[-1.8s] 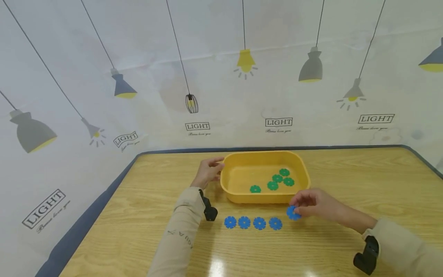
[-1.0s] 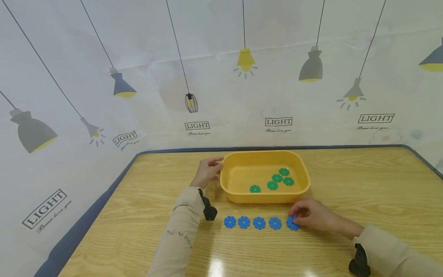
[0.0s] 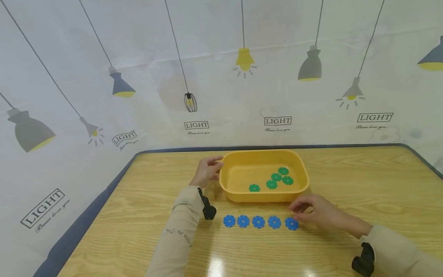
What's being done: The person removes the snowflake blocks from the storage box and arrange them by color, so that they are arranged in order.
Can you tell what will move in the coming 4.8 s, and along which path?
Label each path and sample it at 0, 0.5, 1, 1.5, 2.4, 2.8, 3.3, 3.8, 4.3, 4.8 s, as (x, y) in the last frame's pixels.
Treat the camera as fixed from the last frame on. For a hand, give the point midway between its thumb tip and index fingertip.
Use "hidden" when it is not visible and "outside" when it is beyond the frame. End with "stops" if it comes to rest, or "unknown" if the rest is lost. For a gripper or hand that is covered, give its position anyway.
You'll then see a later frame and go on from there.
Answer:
green snowflake block: (254, 188) (254, 188) (254, 188) (254, 189) (254, 187) (255, 186) (258, 185) (255, 189) (241, 220) (231, 230)
right hand: (288, 210) (270, 188) (252, 177) (249, 181) (252, 186) (253, 184) (254, 181) (252, 185) (237, 212) (228, 223)

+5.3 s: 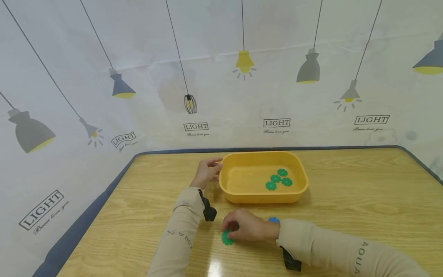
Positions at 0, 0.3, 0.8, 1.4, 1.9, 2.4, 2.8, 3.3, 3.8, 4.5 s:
right hand: (225, 230) (225, 232) (231, 214) (256, 176) (264, 171) (266, 180) (266, 183) (267, 182) (266, 177) (263, 173)

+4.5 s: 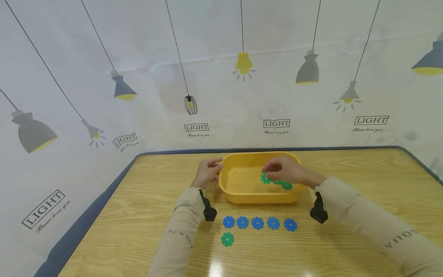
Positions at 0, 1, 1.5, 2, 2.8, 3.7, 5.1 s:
green snowflake block: (266, 178) (248, 227) (243, 235) (244, 240) stops
right hand: (263, 173) (245, 219) (239, 228) (240, 231) (255, 204) (269, 167) (267, 174)

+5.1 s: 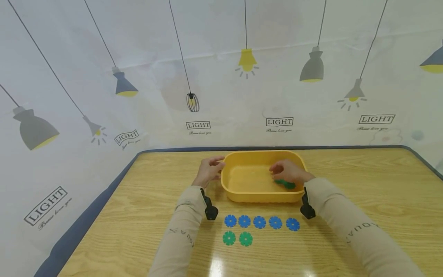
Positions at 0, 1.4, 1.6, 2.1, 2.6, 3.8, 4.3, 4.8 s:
green snowflake block: (279, 181) (270, 183) (270, 184) (272, 181) (270, 190) (261, 234) (262, 238) (262, 240)
right hand: (269, 172) (269, 180) (268, 179) (269, 177) (268, 185) (259, 226) (259, 231) (260, 230)

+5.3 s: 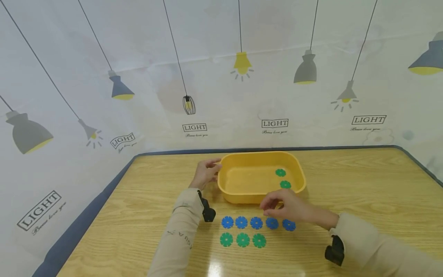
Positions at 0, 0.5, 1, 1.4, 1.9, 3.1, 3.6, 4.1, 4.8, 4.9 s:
green snowflake block: (280, 172) (280, 172) (280, 172) (280, 172) (278, 175) (266, 182) (267, 182) (267, 179) (272, 186) (272, 191)
right hand: (261, 207) (266, 172) (269, 163) (269, 161) (270, 166) (263, 178) (265, 178) (266, 174) (270, 180) (270, 184)

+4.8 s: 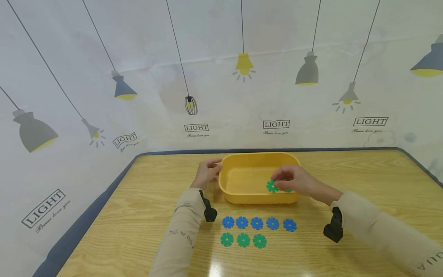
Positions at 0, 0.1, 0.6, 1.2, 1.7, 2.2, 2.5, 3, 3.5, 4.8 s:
green snowflake block: (273, 186) (273, 192) (277, 224) (276, 237) (276, 241) stops
green snowflake block: (288, 190) (288, 190) (288, 190) (288, 190) (288, 190) (288, 190) (288, 190) (288, 190) (286, 187) (264, 187)
right hand: (271, 180) (271, 185) (275, 214) (271, 227) (272, 228) (274, 204) (274, 184) (275, 174) (271, 174) (262, 182)

